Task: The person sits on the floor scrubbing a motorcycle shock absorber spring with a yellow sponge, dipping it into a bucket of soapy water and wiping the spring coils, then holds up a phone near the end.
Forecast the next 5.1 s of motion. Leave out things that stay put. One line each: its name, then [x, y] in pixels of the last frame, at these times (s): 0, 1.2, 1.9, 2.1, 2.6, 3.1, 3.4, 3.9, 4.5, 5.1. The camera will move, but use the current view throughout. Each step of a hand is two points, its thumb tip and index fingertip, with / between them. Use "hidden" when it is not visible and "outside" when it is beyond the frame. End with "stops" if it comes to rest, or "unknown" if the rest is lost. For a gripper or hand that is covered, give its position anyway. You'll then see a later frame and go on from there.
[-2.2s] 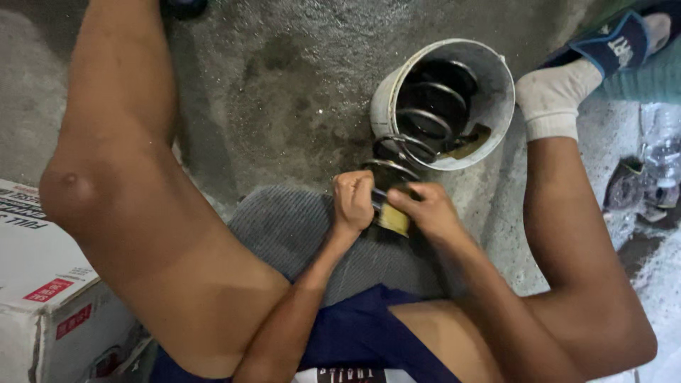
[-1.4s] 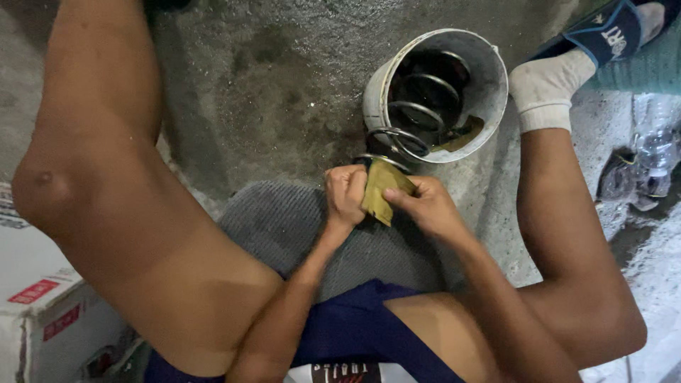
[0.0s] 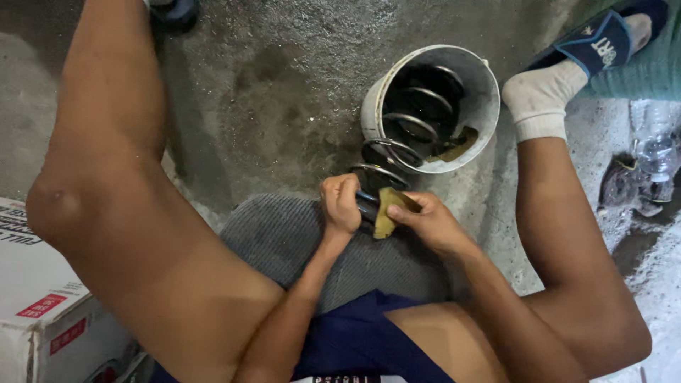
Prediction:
black metal coil spring: [400, 144] [401, 144] [400, 144] [399, 142] [398, 141] [396, 135] [406, 136] stops
thin yellow scrubbing sponge: [390, 211] [398, 217] [442, 224] [446, 217] [458, 198] [471, 177] [462, 179] [448, 181] [433, 184] [401, 214]
left hand: [352, 180]/[349, 192] [357, 177]/[353, 190] [353, 178]/[350, 196] [338, 174]/[348, 184] [330, 170]/[343, 180] [324, 165]/[334, 184] [335, 161]/[347, 171] [345, 153]/[361, 159] [339, 156]/[354, 166] [337, 160]/[354, 167]
right hand: [389, 208]/[381, 206] [390, 208]/[385, 206] [450, 227]/[437, 192] [420, 238]/[401, 186] [402, 233]/[378, 184] [472, 185]/[472, 163] [451, 149]/[449, 145] [445, 143]/[451, 129] [434, 183]/[433, 156] [398, 191]/[392, 181]

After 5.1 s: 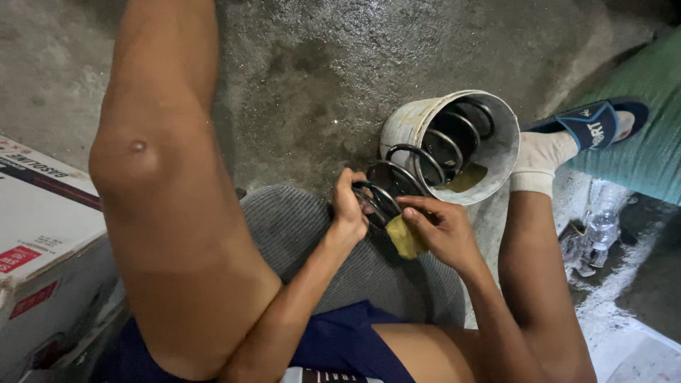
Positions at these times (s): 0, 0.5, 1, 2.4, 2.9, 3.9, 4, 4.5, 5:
thin yellow scrubbing sponge: [405, 235] [407, 225] [385, 229] [380, 228] [382, 234] [367, 214] [362, 212] [368, 221] [373, 223]
left hand: [347, 167]/[362, 178] [362, 171]/[364, 178] [353, 174]/[357, 186] [346, 174]/[357, 185] [359, 182]/[357, 192] [341, 166]/[353, 178] stops
right hand: [408, 212]/[402, 202] [408, 216]/[409, 193] [385, 207]/[380, 203] [390, 215]/[386, 215] [388, 209]/[383, 199] [384, 199]/[379, 204] [379, 198]/[379, 214] [382, 203]/[376, 206] [383, 203]/[379, 206]

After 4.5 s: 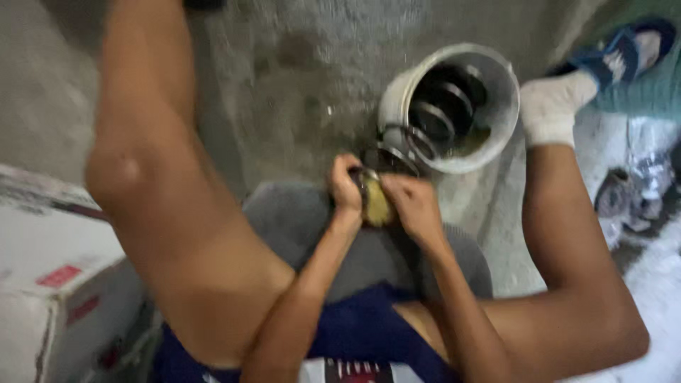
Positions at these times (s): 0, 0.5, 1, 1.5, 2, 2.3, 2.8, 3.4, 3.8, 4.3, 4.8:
black metal coil spring: [415, 135] [413, 134] [415, 136] [412, 135] [410, 132] [404, 129] [404, 124] [408, 120] [420, 121] [415, 120] [415, 129]
thin yellow scrubbing sponge: [377, 202] [382, 203] [385, 207] [394, 211] [456, 190] [391, 197] [374, 210] [380, 201] [508, 134] hidden hidden
left hand: [342, 155]/[351, 165] [342, 152]/[355, 166] [345, 149]/[357, 160] [338, 142]/[347, 151] [338, 141]/[348, 148] [340, 135]/[350, 143] [285, 57]/[274, 54] [377, 122]/[360, 118] [413, 137]/[379, 110] [408, 173]/[360, 131] [390, 169]/[364, 154]
right hand: [387, 182]/[384, 186] [387, 182]/[386, 186] [393, 186]/[390, 191] [397, 188]/[393, 191] [469, 173]/[468, 171] [379, 201]/[386, 181] [356, 191]/[373, 184] [362, 181]/[376, 175] [487, 142]/[503, 116] [422, 148]/[444, 135] [453, 159]/[461, 153]

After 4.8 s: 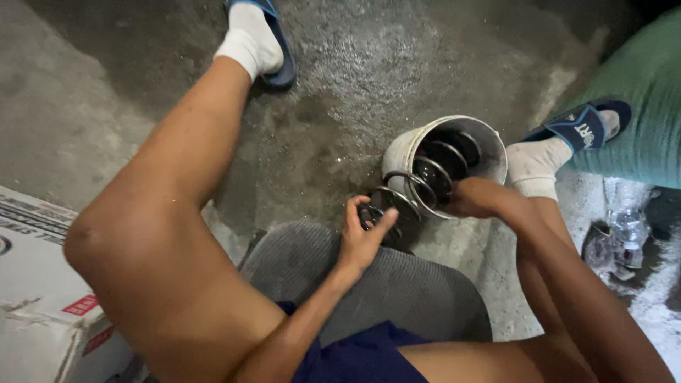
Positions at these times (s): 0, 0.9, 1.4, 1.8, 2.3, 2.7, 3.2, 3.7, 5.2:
black metal coil spring: [415, 183] [416, 192] stops
thin yellow scrubbing sponge: hidden [430, 252] [410, 252] [409, 257] [396, 260] [401, 253] [397, 259] [432, 260] [394, 237]
left hand: [392, 217]/[368, 203] [365, 210]/[374, 217] [372, 214]/[367, 224] [378, 216]/[370, 228] [365, 218]/[364, 227] [363, 218]/[363, 229] [369, 217]/[369, 229] stops
right hand: [449, 210]/[456, 205] [427, 247]/[428, 225] [400, 255]/[393, 241] [401, 258]/[397, 251] [394, 254]/[390, 249] [391, 249]/[386, 249] [394, 246]/[391, 254] [422, 257]/[411, 250] [392, 239]/[391, 254]

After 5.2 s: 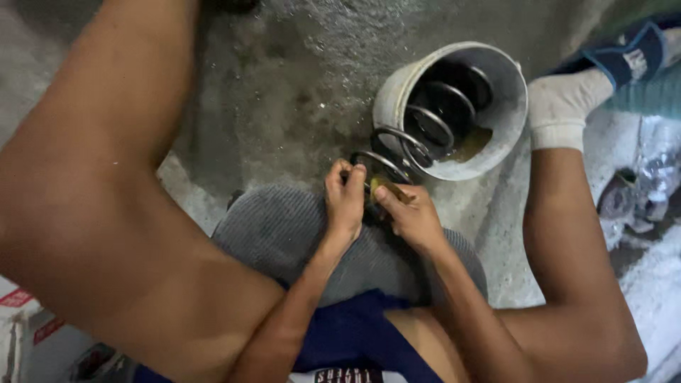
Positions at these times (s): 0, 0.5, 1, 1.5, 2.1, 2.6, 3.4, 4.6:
thin yellow scrubbing sponge: [386, 191] [382, 185] [391, 192] [403, 202] [400, 210] [400, 210] [413, 193] [420, 208]
left hand: [359, 168]/[356, 181] [349, 164]/[352, 178] [345, 159]/[353, 168] [347, 154]/[356, 167] [343, 149]/[356, 174] [345, 150]/[355, 178] [363, 160]/[369, 182] [340, 155]/[354, 172]
right hand: [383, 194]/[383, 210] [375, 188]/[375, 207] [380, 194]/[383, 204] [394, 198]/[393, 192] [407, 209]/[404, 199] [393, 198]/[387, 191] [405, 191]/[398, 189] [406, 204]/[399, 196]

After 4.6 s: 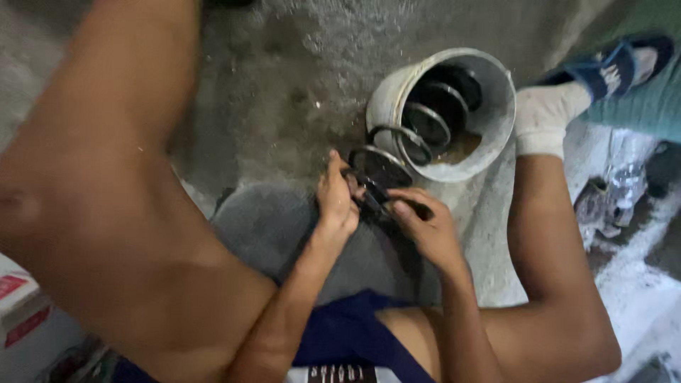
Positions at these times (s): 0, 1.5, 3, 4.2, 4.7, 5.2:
thin yellow scrubbing sponge: [410, 210] [369, 188] [400, 196] [402, 213] [399, 210] [404, 197]
left hand: [331, 155]/[345, 173] [339, 150]/[350, 160] [363, 158]/[361, 179] stops
right hand: [397, 205]/[389, 197] [376, 183]/[376, 172] [391, 193]/[396, 194] [395, 199]/[392, 198] [391, 196]/[394, 205] [388, 193]/[391, 203]

